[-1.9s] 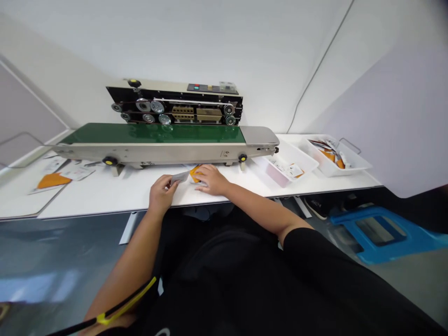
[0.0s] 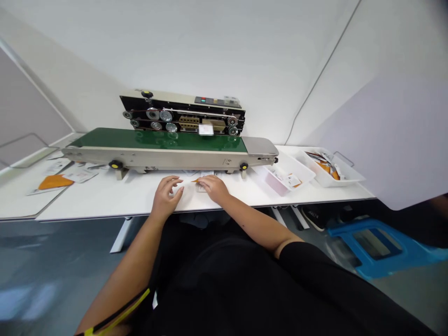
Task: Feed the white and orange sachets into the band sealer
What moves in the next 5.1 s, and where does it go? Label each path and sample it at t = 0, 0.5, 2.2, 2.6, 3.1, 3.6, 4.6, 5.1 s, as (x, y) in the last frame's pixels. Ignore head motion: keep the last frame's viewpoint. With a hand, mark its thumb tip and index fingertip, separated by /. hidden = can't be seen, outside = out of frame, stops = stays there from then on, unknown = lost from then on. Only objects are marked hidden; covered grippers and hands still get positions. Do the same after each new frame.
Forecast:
orange sachet: (197, 182) (191, 188) (247, 130) (104, 127) stops
white sachet: hidden hidden (207, 188) (207, 188) (205, 182) (203, 178) (240, 125) (232, 130)
left hand: (182, 187)/(182, 182) (187, 191)/(183, 195) (186, 191)/(185, 184) (184, 190)/(184, 184) (185, 189)/(185, 185) (187, 189)/(184, 179) (188, 191)/(187, 188) (188, 191)/(187, 189)
right hand: (201, 183)/(196, 183) (197, 188)/(196, 185) (245, 128)/(245, 130) (227, 142)/(224, 137) (207, 183)/(202, 177) (209, 179)/(204, 176) (244, 131)/(243, 130) (238, 130)/(239, 129)

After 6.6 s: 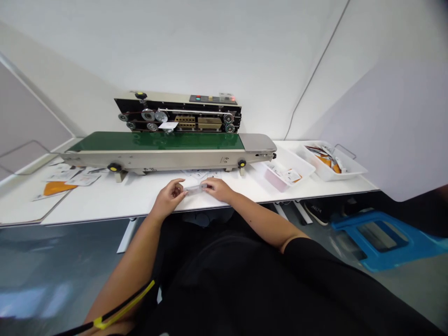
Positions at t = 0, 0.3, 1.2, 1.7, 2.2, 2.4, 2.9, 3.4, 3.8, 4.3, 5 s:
white sachet: (194, 188) (187, 183) (232, 126) (209, 126) (209, 126) (209, 126) (209, 126) (209, 126) (209, 126) (209, 126) hidden
white sachet: hidden hidden (201, 186) (201, 186) (204, 184) (203, 191) (197, 189) (196, 187) (207, 168) (236, 128) (86, 134)
left hand: (186, 192)/(185, 183) (180, 188)/(178, 188) (182, 190)/(183, 187) (183, 189)/(183, 187) (188, 192)/(188, 187) (193, 199)/(192, 187) (186, 190)/(185, 198) (186, 190)/(185, 189) (191, 200)/(195, 186) (189, 197)/(192, 187) (189, 195)/(191, 190)
right hand: (203, 190)/(200, 188) (194, 188)/(194, 177) (238, 130)/(239, 128) (200, 192)/(197, 179) (204, 184)/(199, 185) (200, 190)/(196, 192) (197, 191)/(195, 186) (203, 185)/(201, 184) (212, 166)/(218, 154) (241, 126)/(248, 119) (202, 187)/(203, 175)

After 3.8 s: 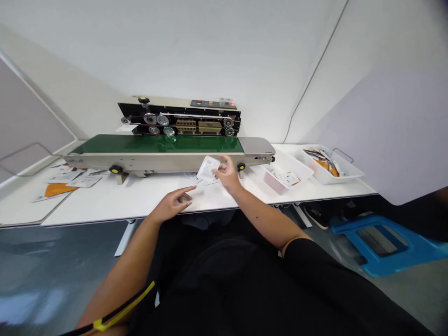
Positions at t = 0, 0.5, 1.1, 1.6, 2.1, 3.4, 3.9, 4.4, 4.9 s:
white sachet: (208, 169) (236, 131) (97, 136) (97, 136) (97, 136) (97, 136) (97, 136) hidden hidden
white sachet: hidden (206, 180) (206, 180) (191, 177) (194, 181) (228, 131) (204, 131) stops
white sachet: hidden hidden hidden hidden hidden (200, 185) (198, 192) (202, 200) (218, 180)
left hand: (191, 201)/(195, 187) (189, 198)/(192, 188) (189, 196)/(192, 191) (187, 192)/(188, 188) unknown
right hand: (213, 168)/(218, 156) (241, 129)/(248, 122) (203, 189)/(203, 177) (183, 184)/(187, 175) (194, 185)/(189, 171) (235, 134)/(238, 132) (195, 205)/(198, 185) (201, 204)/(197, 202) (224, 175)/(226, 179)

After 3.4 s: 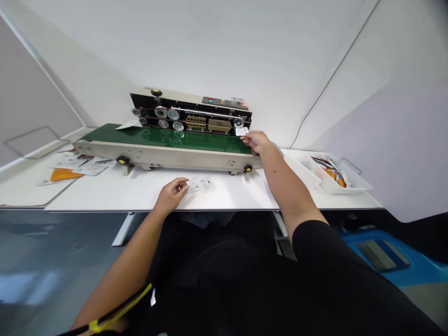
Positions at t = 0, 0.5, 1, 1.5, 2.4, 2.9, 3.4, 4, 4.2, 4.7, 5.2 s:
white sachet: (242, 132) (224, 130) (224, 130) (224, 130) (224, 130) (224, 130) (224, 130) hidden hidden hidden hidden
white sachet: (205, 183) (203, 190) (208, 199) (226, 180) (244, 131) (193, 124) stops
white sachet: (193, 186) (193, 189) (194, 190) (195, 188) (194, 189) (197, 187) (243, 130) (238, 129) stops
left hand: (188, 186)/(188, 182) (199, 194)/(198, 182) (199, 192)/(197, 185) (199, 192)/(197, 186) (199, 192)/(197, 186) (186, 185)/(188, 185) stops
right hand: (245, 135)/(248, 133) (199, 203)/(203, 183) (205, 203)/(201, 200) (231, 176)/(232, 180) (250, 135)/(247, 134) (205, 184)/(201, 176) (246, 138)/(245, 136) (272, 129)/(273, 124) (303, 147)/(302, 148) (284, 176)/(291, 177) (285, 176)/(283, 177)

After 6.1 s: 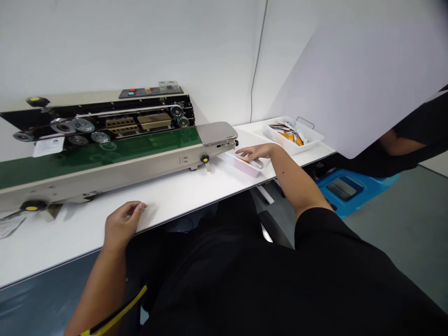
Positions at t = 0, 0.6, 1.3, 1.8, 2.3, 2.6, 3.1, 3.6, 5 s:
right hand: (245, 162)/(236, 155) (241, 158)/(237, 151) (240, 151)/(247, 150) (238, 156)/(241, 159) (241, 144)/(243, 145) (250, 166)/(247, 162) (253, 169)/(248, 162) (256, 172)/(246, 162) (223, 158)/(229, 155)

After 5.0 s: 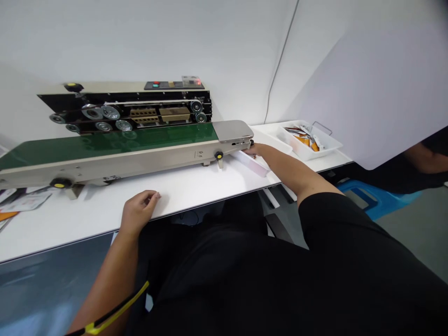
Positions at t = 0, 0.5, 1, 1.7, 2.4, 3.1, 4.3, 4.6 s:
bunch of white and orange sachets: (256, 157) (260, 158) (263, 160) (273, 166) (270, 156) (193, 182) (197, 181) (197, 181)

